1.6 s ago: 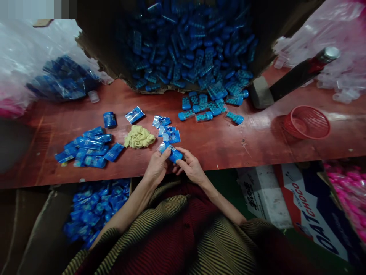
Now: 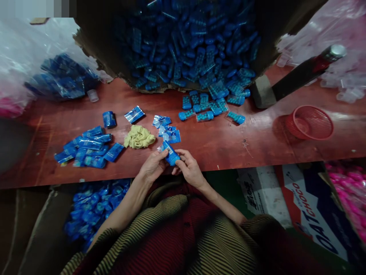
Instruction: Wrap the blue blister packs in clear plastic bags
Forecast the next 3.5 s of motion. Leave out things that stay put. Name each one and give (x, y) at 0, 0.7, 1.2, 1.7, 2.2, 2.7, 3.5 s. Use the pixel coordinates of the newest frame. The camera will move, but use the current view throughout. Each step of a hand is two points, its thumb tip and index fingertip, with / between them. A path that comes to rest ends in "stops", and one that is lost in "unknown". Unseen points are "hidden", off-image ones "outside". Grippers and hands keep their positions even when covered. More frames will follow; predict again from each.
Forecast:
left hand: (171, 151)/(168, 152) (171, 152)/(169, 152) (172, 152)/(171, 152) (174, 155)/(176, 154) (176, 155)/(177, 158) (171, 149)/(175, 158) (171, 149)/(167, 150)

